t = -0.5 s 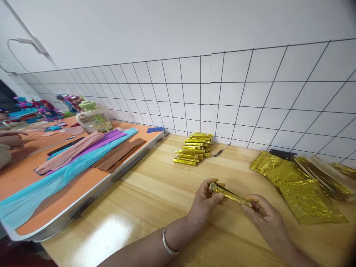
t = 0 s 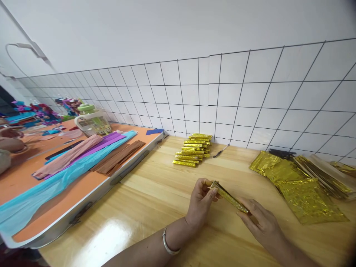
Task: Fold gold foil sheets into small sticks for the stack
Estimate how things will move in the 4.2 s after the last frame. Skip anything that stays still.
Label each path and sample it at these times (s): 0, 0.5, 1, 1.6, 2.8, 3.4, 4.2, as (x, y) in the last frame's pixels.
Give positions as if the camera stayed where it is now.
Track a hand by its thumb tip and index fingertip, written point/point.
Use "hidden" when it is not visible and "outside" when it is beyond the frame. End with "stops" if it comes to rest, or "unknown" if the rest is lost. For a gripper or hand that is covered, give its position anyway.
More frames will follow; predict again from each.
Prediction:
folded gold foil stick: (230, 197) (228, 198) (235, 209) (237, 211) (234, 211) stops
left hand: (216, 188)/(212, 187) (224, 195)/(219, 194) (230, 210)/(232, 210) (230, 210)/(234, 210) (231, 212)/(230, 216) (232, 214)/(231, 213) (232, 214)/(228, 213)
right hand: (243, 214)/(238, 199) (242, 216)/(235, 202) (243, 214)/(241, 215) (243, 214)/(239, 212) (243, 213)/(239, 216) stops

